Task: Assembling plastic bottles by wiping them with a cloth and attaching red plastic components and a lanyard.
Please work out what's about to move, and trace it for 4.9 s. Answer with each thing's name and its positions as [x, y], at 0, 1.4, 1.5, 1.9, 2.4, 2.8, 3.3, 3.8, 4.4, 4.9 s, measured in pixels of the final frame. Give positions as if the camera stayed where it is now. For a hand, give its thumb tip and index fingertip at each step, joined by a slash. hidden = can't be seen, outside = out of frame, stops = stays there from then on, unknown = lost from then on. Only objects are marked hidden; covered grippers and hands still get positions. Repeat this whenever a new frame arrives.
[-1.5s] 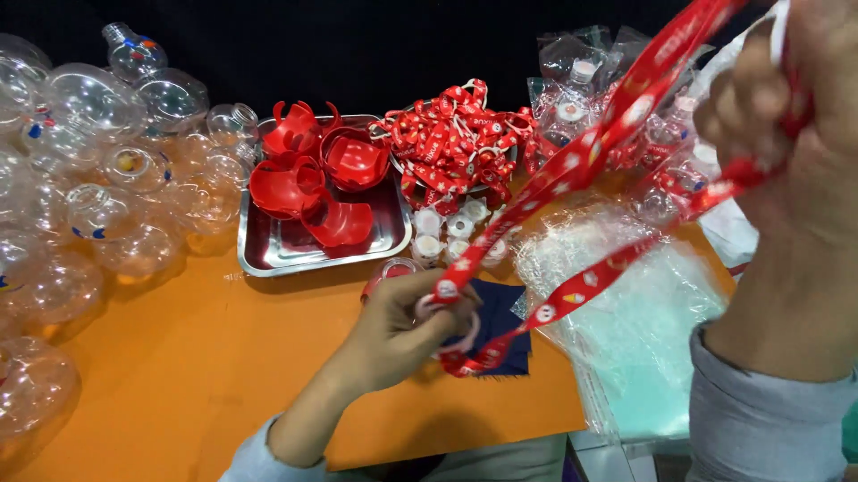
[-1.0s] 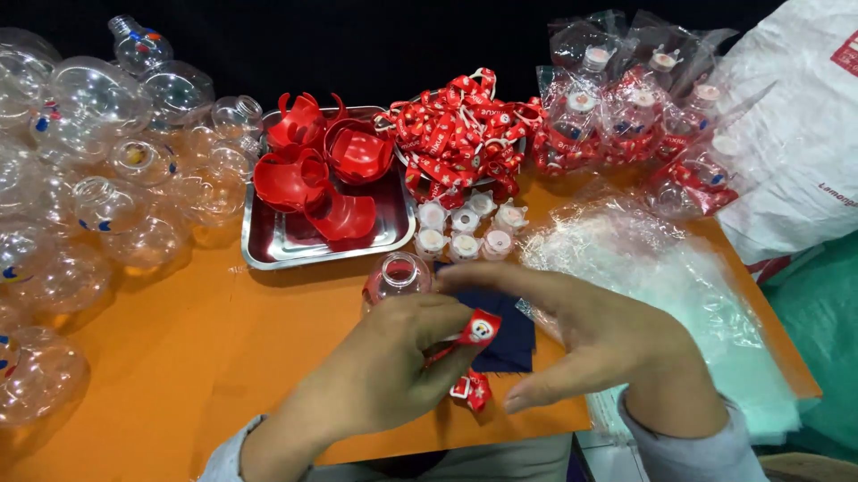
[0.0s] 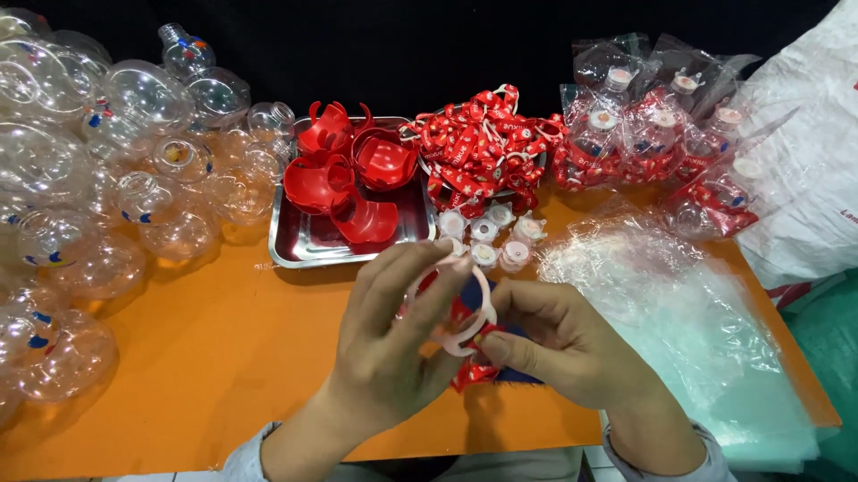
red printed lanyard with pink ring: [469, 341] [533, 260] [519, 262] [505, 284] [443, 340] [442, 330] [478, 264] [454, 284] [444, 291] [437, 321]
left hand: [471, 322]/[463, 266] [276, 310]/[286, 284] [242, 317]/[250, 291] [314, 356]/[336, 335] [352, 327]/[358, 273] [389, 303]/[402, 316] [308, 290]/[312, 300] [321, 342]/[323, 364] [394, 303]/[397, 259] [393, 302]/[401, 292]
right hand: [489, 342]/[472, 341] [793, 183]/[760, 197] [775, 186]/[764, 200] [681, 205]/[672, 238] [491, 278]/[483, 291] [478, 277]/[469, 292] [640, 178]/[620, 197] [595, 191]/[583, 221] [476, 294]/[454, 247] [480, 287]/[460, 297]

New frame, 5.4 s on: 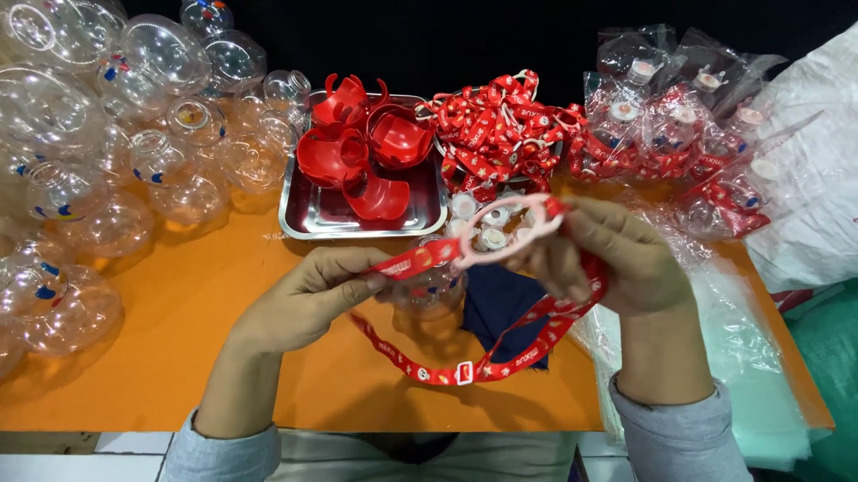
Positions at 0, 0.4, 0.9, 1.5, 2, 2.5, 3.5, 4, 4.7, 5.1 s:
red printed lanyard with pink ring: [476, 265] [494, 220] [513, 236] [495, 315] [462, 322] [479, 328] [455, 362] [449, 363] stops
left hand: [381, 280]/[413, 280] [328, 258]/[326, 269] [300, 290]/[289, 303] [415, 292]/[428, 244] [435, 254]/[441, 265] [494, 262]/[494, 283] [423, 258]/[426, 263] [420, 254]/[416, 259] [416, 249]/[415, 263] [405, 249]/[404, 263]
right hand: [576, 223]/[538, 208] [665, 173]/[625, 168] [710, 175]/[713, 190] [543, 266]/[531, 288] [509, 278]/[506, 304] [510, 287]/[458, 281] [455, 257]/[459, 276] [452, 247]/[457, 270] [460, 247]/[465, 268] [459, 252]/[464, 270]

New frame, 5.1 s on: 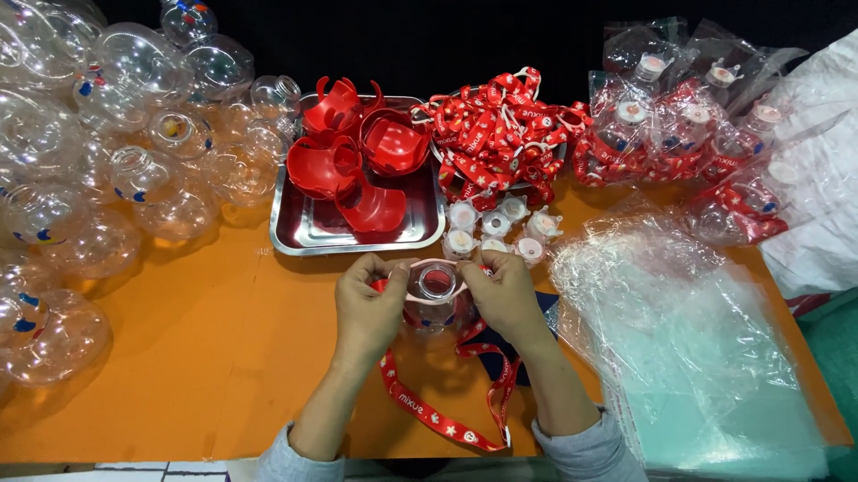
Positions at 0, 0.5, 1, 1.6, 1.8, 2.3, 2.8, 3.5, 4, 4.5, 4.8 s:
left hand: [400, 267]/[398, 282] [409, 268]/[408, 282] [401, 273]/[403, 285] [408, 286]/[406, 308] [406, 286]/[406, 304] [431, 340]/[408, 281] [415, 324]/[417, 284] [424, 325]/[419, 303] [410, 315]/[407, 307] [384, 306]/[386, 317] [375, 306]/[382, 295]
right hand: [457, 269]/[462, 289] [470, 269]/[469, 282] [456, 277]/[451, 288] [458, 290]/[459, 299] [462, 291]/[461, 303] [446, 325]/[462, 280] [466, 301]/[460, 285] [461, 313]/[452, 314] [460, 312]/[453, 325] [481, 298]/[478, 302] [474, 306]/[481, 283]

